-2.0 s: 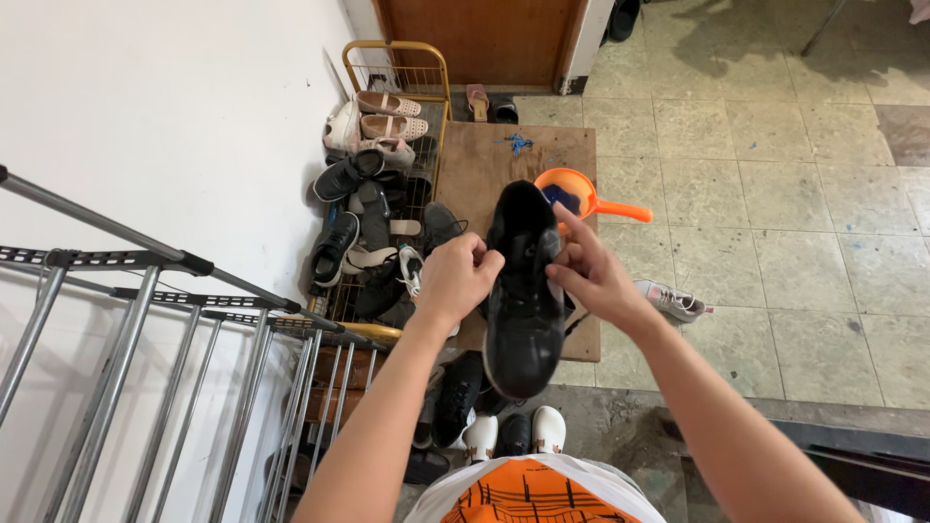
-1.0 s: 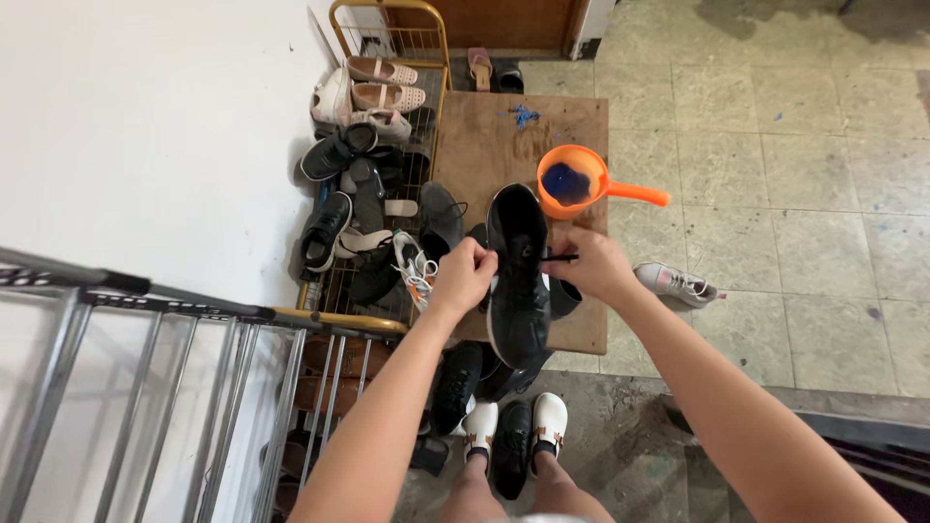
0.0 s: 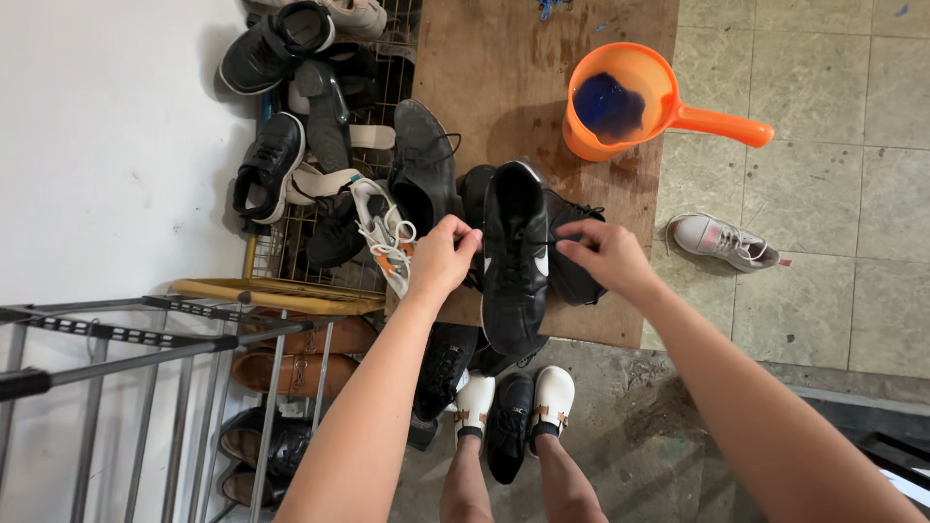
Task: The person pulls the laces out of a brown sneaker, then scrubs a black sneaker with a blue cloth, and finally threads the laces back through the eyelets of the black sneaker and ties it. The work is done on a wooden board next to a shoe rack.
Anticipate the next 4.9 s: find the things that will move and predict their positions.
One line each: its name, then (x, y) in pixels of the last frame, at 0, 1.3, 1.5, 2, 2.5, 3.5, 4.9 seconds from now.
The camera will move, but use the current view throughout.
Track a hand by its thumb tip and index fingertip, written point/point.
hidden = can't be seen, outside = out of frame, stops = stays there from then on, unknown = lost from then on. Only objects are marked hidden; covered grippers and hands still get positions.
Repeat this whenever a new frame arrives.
black sneaker with white swoosh: (514, 259) (524, 375) (519, 340) (520, 274) (519, 278) (519, 303) (525, 284)
left hand: (478, 234)/(469, 241) (571, 324)/(571, 306) (494, 276)/(494, 258) (484, 272)/(483, 276) (492, 251)/(488, 257) (469, 240)/(465, 239) (508, 239)/(493, 246)
right hand: (563, 248)/(564, 236) (591, 300)/(576, 294) (602, 290)/(589, 283) (553, 269)/(563, 274) (537, 259)/(540, 274) (639, 248)/(609, 248) (551, 242)/(549, 237)

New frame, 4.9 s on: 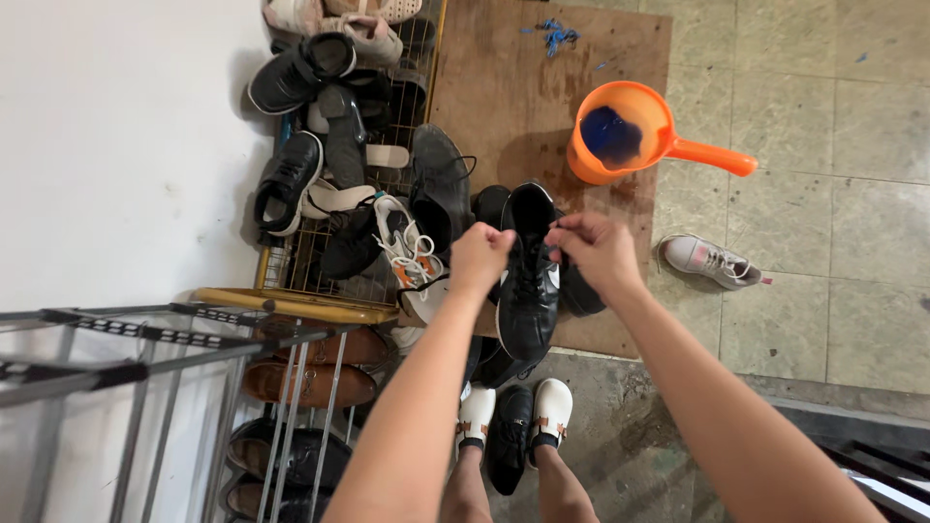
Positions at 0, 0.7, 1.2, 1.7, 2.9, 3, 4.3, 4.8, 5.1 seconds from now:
black sneaker with white swoosh: (529, 272) (531, 274) (534, 275) (537, 269) (498, 264) (467, 265) (426, 288) (426, 280) (449, 274)
dark gray lace-up shoe: (578, 285) (578, 285) (578, 285) (578, 285) (568, 251) (569, 257) (500, 98) stops
black high-top shoe: (491, 208) (491, 208) (491, 208) (491, 208) (491, 208) (491, 208) (519, 264) (479, 140) (474, 142)
left hand: (513, 231)/(498, 238) (507, 242)/(509, 245) (516, 246)/(514, 245) (397, 207)/(404, 212) (468, 242)/(462, 254) (436, 243)/(431, 256) (400, 262)/(394, 279) (397, 257)/(392, 271) (426, 252)/(418, 265)
right hand: (554, 231)/(552, 227) (530, 254)/(528, 249) (528, 249)/(527, 242) (582, 197)/(554, 225) (590, 302)/(602, 287) (592, 311)/(607, 283) (554, 274)/(553, 240) (521, 147)/(518, 106) (502, 198)/(498, 156)

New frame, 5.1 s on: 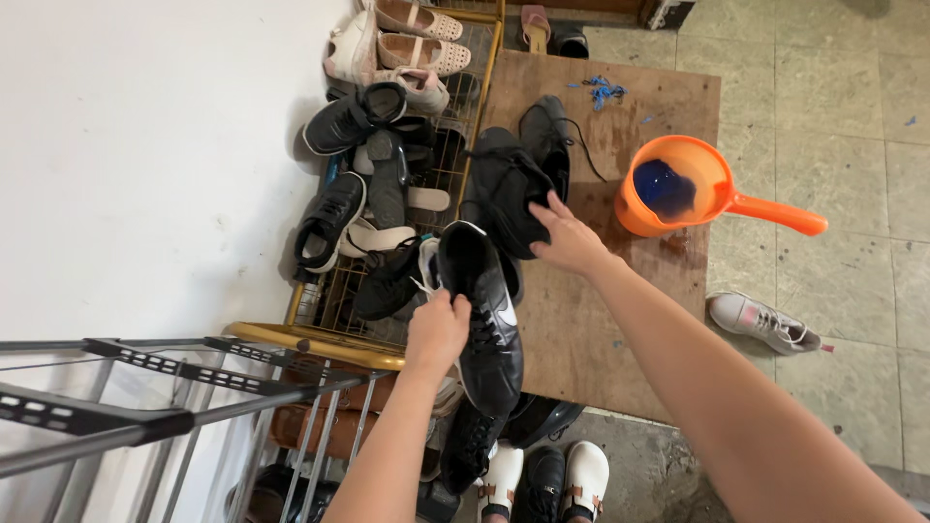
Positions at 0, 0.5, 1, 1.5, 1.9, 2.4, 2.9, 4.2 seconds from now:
black sneaker with white swoosh: (482, 317) (571, 338) (582, 341) (586, 332) (586, 330) (589, 342) (589, 278) (593, 297)
left hand: (461, 295)/(452, 307) (563, 322)/(549, 330) (532, 334)/(522, 332) (493, 297)/(498, 294) (576, 369)/(594, 341) (573, 244)/(576, 253) (571, 217)/(576, 222) (588, 326)/(581, 321)
right hand: (535, 243)/(532, 203) (608, 351)/(595, 318) (604, 353)/(605, 345) (553, 362)/(555, 358) (586, 361)/(580, 353) (613, 327)/(606, 290) (615, 288)/(605, 263) (606, 318)/(596, 321)

